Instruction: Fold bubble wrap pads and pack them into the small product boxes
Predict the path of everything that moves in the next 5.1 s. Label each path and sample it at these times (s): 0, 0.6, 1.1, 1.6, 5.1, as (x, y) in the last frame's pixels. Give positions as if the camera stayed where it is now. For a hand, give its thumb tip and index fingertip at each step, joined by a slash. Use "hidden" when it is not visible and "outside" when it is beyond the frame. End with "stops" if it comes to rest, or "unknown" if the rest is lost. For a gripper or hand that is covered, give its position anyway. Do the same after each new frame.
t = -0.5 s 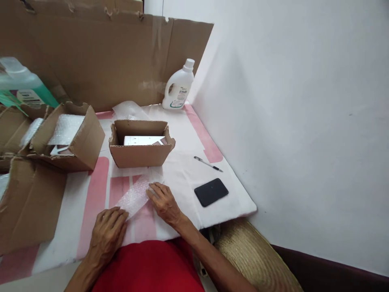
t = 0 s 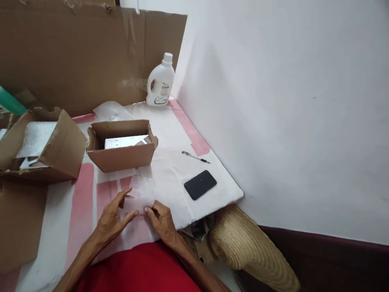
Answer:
bubble wrap pad: (139, 197) (140, 195) (143, 193) (111, 162) outside
small open cardboard box with white product: (122, 148) (122, 148) (122, 148) (122, 148) outside
left hand: (135, 209)/(131, 190) (133, 195)/(128, 184) (132, 208)/(135, 198) (99, 166)/(101, 161) unknown
right hand: (147, 208)/(148, 215) (148, 192)/(150, 190) (142, 208)/(142, 208) (130, 150)/(135, 153) outside

